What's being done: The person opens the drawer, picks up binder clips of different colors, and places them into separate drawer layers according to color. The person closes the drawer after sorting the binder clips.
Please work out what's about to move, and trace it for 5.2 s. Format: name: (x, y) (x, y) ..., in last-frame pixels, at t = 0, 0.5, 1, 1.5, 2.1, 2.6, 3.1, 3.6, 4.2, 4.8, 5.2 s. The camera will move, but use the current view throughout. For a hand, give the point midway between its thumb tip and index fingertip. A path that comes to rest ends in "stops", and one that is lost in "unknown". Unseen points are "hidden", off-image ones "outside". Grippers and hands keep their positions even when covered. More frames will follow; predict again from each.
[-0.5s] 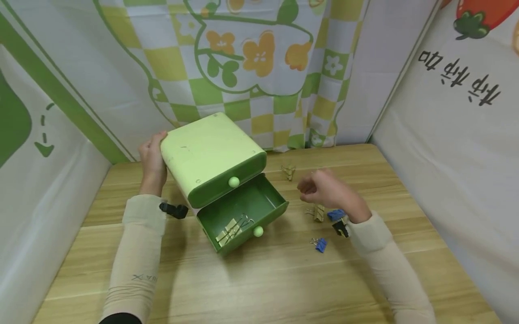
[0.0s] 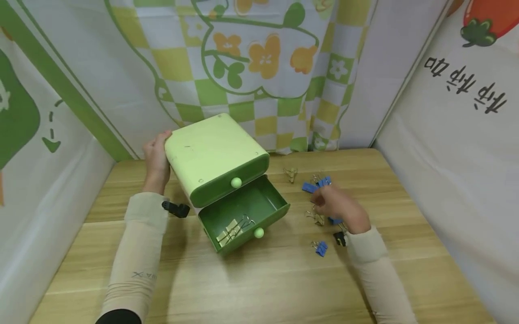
gold binder clip: (318, 217) (318, 217) (314, 219) (307, 219) (301, 190) (284, 185) (258, 202) (245, 219) stops
right hand: (304, 204) (305, 211) (308, 211) (301, 212) (300, 186) (285, 182) (256, 198) (252, 212) (253, 203) (286, 165) (292, 166)

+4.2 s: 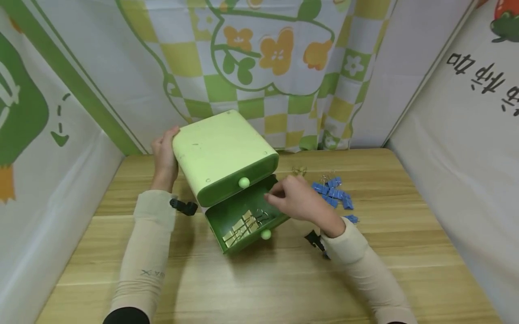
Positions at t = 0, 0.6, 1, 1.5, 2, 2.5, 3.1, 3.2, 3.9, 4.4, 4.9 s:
gold binder clip: (300, 172) (300, 172) (300, 172) (300, 174) (293, 169) (294, 166) (285, 186) (281, 193) (263, 216) (259, 219) (256, 217)
right hand: (261, 203) (295, 165) (301, 165) (296, 167) (294, 173) (294, 157) (286, 173) (282, 178) (261, 207) (261, 206) (265, 212)

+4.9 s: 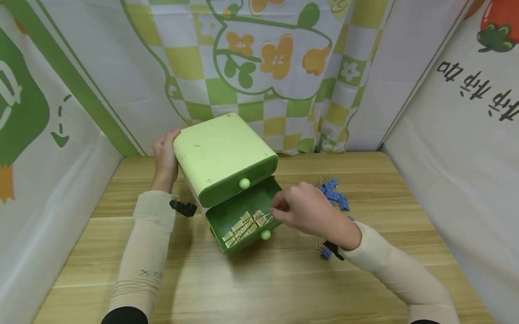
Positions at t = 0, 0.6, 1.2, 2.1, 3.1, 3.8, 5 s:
green middle drawer: (250, 219) (250, 219) (249, 216) (241, 204) stops
green bottom drawer: hidden hidden hidden (235, 220) (235, 220) (237, 218) (250, 228)
right hand: (265, 211) (265, 239) (263, 230) (247, 208) (245, 221) (241, 218) (259, 239)

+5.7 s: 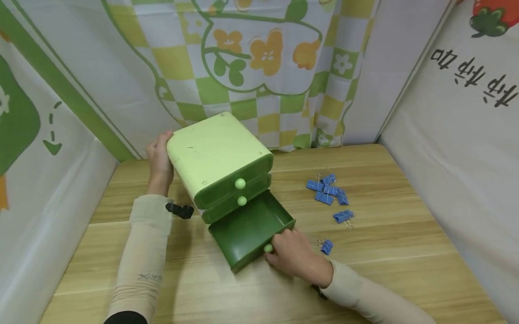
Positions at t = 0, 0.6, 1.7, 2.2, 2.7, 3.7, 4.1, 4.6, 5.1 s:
small blue binder clip: (326, 247) (326, 247) (320, 242) (306, 211) (282, 203) (251, 237) (240, 252) (236, 257) (236, 257)
right hand: (266, 251) (306, 239) (315, 233) (301, 206) (279, 198) (245, 230) (239, 245) (234, 248) (260, 219)

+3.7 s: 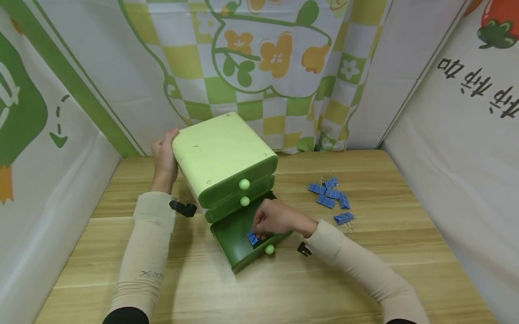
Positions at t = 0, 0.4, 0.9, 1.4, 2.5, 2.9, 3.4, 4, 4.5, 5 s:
small blue binder clip: (253, 238) (242, 252) (238, 257) stops
blue binder clip: (344, 218) (344, 218) (344, 218) (344, 218) (344, 218) (339, 222) (328, 222) (306, 204) (280, 213) (258, 229)
right hand: (247, 230) (241, 245) (236, 248) (263, 220) (340, 214) (340, 218) (324, 214) (305, 198) (280, 205) (256, 221)

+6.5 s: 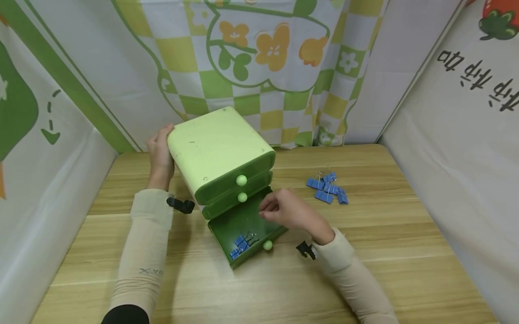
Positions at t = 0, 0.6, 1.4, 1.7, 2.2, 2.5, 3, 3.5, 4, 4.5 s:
blue binder clip: (324, 196) (324, 196) (324, 196) (320, 202) (310, 200) (304, 193) (285, 202) (267, 215) (257, 229) (252, 238)
right hand: (254, 214) (296, 181) (317, 184) (313, 189) (307, 189) (302, 184) (283, 190) (265, 206) (253, 221) (249, 228)

